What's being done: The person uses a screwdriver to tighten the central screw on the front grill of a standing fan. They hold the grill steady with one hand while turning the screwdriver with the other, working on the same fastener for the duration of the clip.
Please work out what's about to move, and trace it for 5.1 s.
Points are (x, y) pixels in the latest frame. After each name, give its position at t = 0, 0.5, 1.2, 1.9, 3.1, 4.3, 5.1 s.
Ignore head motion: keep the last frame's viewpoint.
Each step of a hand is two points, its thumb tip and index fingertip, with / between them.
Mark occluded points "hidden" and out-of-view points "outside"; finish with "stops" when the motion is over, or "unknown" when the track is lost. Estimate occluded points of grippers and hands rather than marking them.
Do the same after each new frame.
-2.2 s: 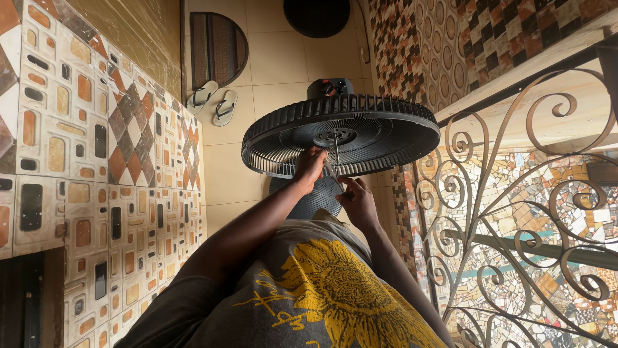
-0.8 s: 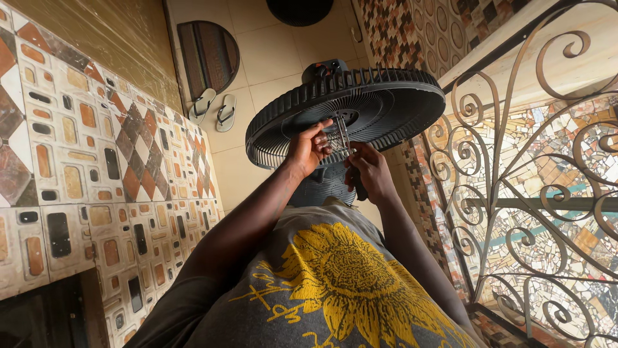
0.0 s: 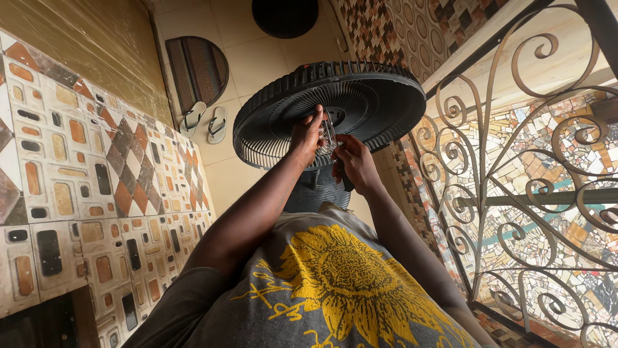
black-handled screwdriver: (339, 158) (336, 158) (336, 155) (331, 155) (321, 135) (325, 152) (326, 149)
left hand: (320, 106)/(328, 121) (316, 105)/(326, 118) (315, 106)/(327, 119) (313, 128)/(319, 141) (312, 114)/(318, 119) (315, 127)/(324, 131) (312, 123)/(316, 135)
right hand: (338, 148)/(333, 139) (335, 147)/(331, 138) (331, 147)/(329, 135) (337, 146)/(327, 137) (322, 124)/(313, 125) (324, 146)/(314, 133) (323, 157)/(326, 131)

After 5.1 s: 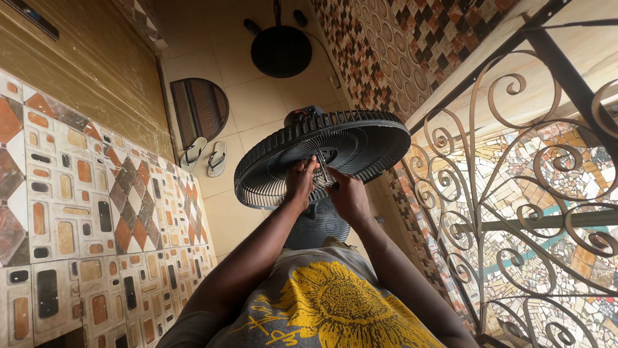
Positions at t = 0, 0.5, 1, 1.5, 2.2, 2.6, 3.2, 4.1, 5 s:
left hand: (315, 157)/(319, 168) (323, 155)/(328, 162) (324, 154)/(329, 159) (323, 154)/(330, 158) (326, 153)/(335, 158) (323, 151)/(329, 159) (323, 153)/(334, 158) (324, 155)/(327, 149) (318, 156)/(326, 150)
right hand: (327, 189)/(329, 164) (340, 184)/(329, 184) (329, 188)/(337, 185) (336, 183)/(332, 188) (333, 185)/(328, 182) (334, 184)/(330, 183) (335, 185)/(325, 184) (328, 190)/(335, 185) (333, 188)/(327, 182)

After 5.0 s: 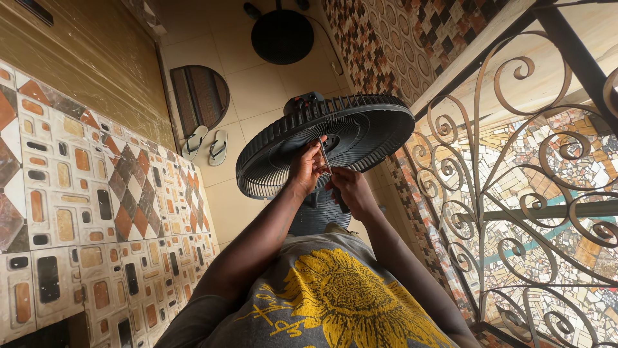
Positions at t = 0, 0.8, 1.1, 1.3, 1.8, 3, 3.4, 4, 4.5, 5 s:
right hand: (333, 176)/(327, 171) (331, 179)/(336, 167) (332, 175)/(327, 169) (327, 180)/(326, 169) (334, 173)/(325, 164) (334, 173)/(326, 158) (327, 180)/(327, 166) (329, 191)/(326, 183) (330, 186)/(324, 178) (326, 176)/(321, 169)

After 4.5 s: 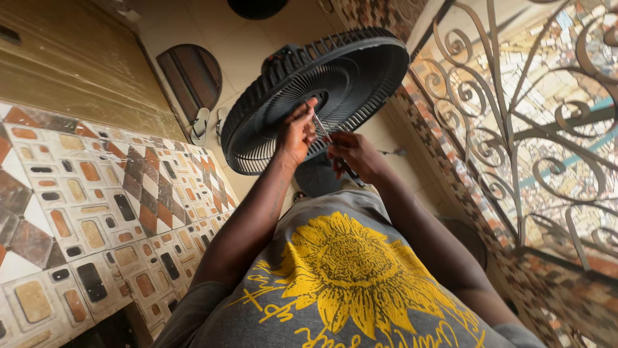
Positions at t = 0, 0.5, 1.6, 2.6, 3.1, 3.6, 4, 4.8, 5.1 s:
black-handled screwdriver: (335, 150) (330, 143) (328, 139) (325, 141) (324, 141) (322, 142) (323, 140) (327, 136) (322, 138)
right hand: (331, 149)/(323, 142) (324, 139)/(318, 133) (331, 132)/(320, 128) (324, 140)/(324, 123) (324, 138)/(315, 137) (322, 135)/(314, 134) (321, 139)/(320, 129) (325, 143)/(326, 128) (320, 139)/(320, 129)

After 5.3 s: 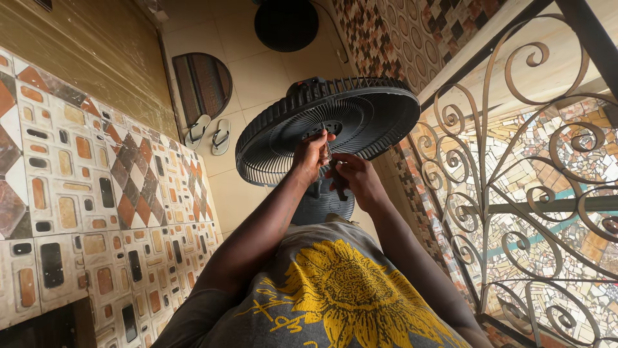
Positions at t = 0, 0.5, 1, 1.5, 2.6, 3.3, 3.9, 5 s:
left hand: (325, 130)/(334, 139) (326, 130)/(332, 138) (324, 130)/(335, 136) (325, 134)/(332, 142) (323, 132)/(332, 134) (316, 134)/(322, 130) stops
right hand: (339, 165)/(331, 156) (323, 174)/(328, 152) (327, 172)/(325, 169) (334, 169)/(339, 166) (334, 175)/(332, 160) (335, 175)/(335, 160) stops

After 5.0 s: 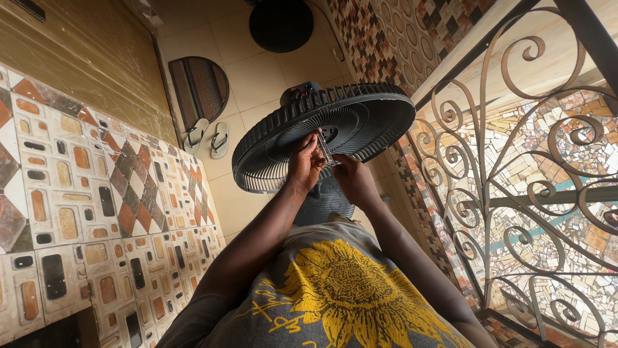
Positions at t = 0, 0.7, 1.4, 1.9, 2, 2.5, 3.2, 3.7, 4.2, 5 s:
black-handled screwdriver: (333, 164) (334, 166) (333, 170) (314, 167) (317, 165) (318, 160) (320, 163) (321, 163) (330, 166) (318, 166)
left hand: (314, 137)/(321, 131) (313, 136)/(322, 131) (310, 140)/(320, 137) (288, 143)/(293, 136) (291, 141)/(296, 134) (298, 134)/(303, 129) (294, 139)/(297, 135) (293, 142)/(297, 140) (295, 140)/(301, 136) (293, 130)/(300, 131)
right hand: (334, 170)/(334, 158) (331, 171)/(331, 159) (331, 182)/(330, 165) (312, 170)/(310, 165) (314, 169)/(313, 164) (320, 168)/(316, 152) (321, 178)/(321, 154) (318, 174)/(320, 161) (333, 176)/(324, 157) (324, 175)/(317, 162)

